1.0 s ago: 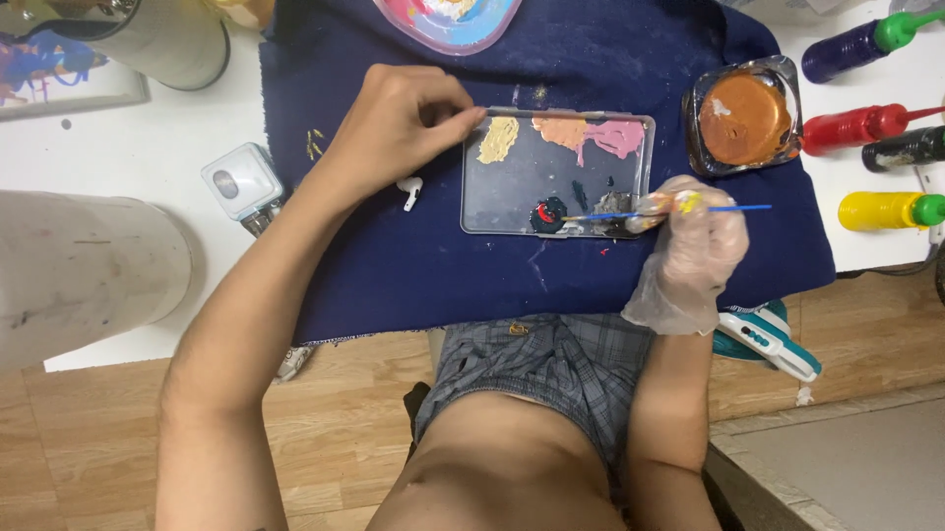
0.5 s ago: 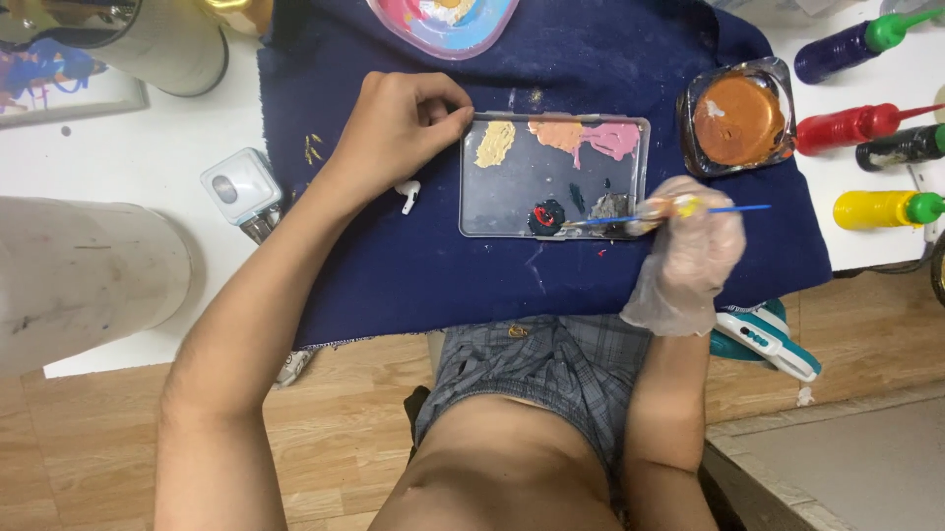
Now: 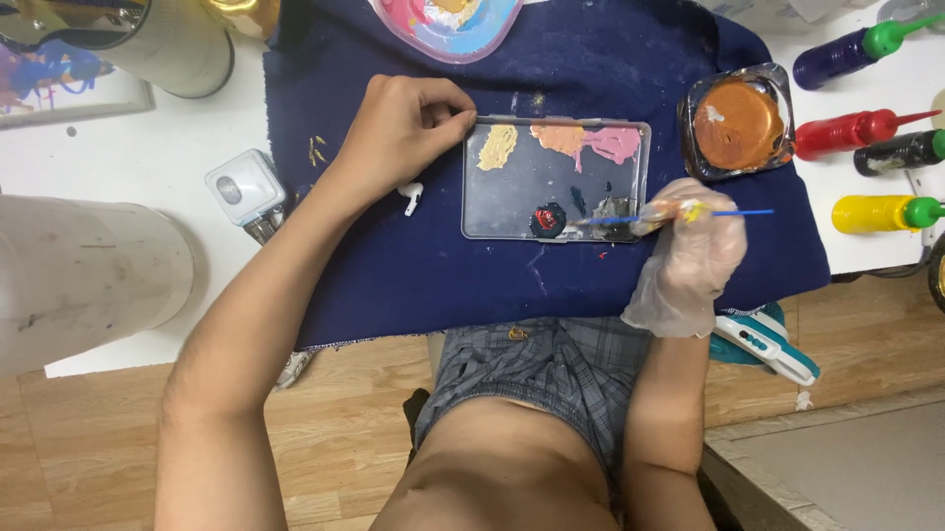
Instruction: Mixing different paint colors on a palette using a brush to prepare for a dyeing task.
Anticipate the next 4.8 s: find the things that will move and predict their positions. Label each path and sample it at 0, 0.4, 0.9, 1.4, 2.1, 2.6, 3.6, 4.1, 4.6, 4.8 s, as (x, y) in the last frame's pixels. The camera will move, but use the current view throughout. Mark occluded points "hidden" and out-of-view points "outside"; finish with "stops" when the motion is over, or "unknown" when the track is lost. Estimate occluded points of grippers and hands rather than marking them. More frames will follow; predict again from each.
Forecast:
thin blue paintbrush: (669, 217) (650, 221) (668, 211) (667, 212) (660, 214) (670, 209) (663, 213) (664, 213) (672, 214) (656, 217)

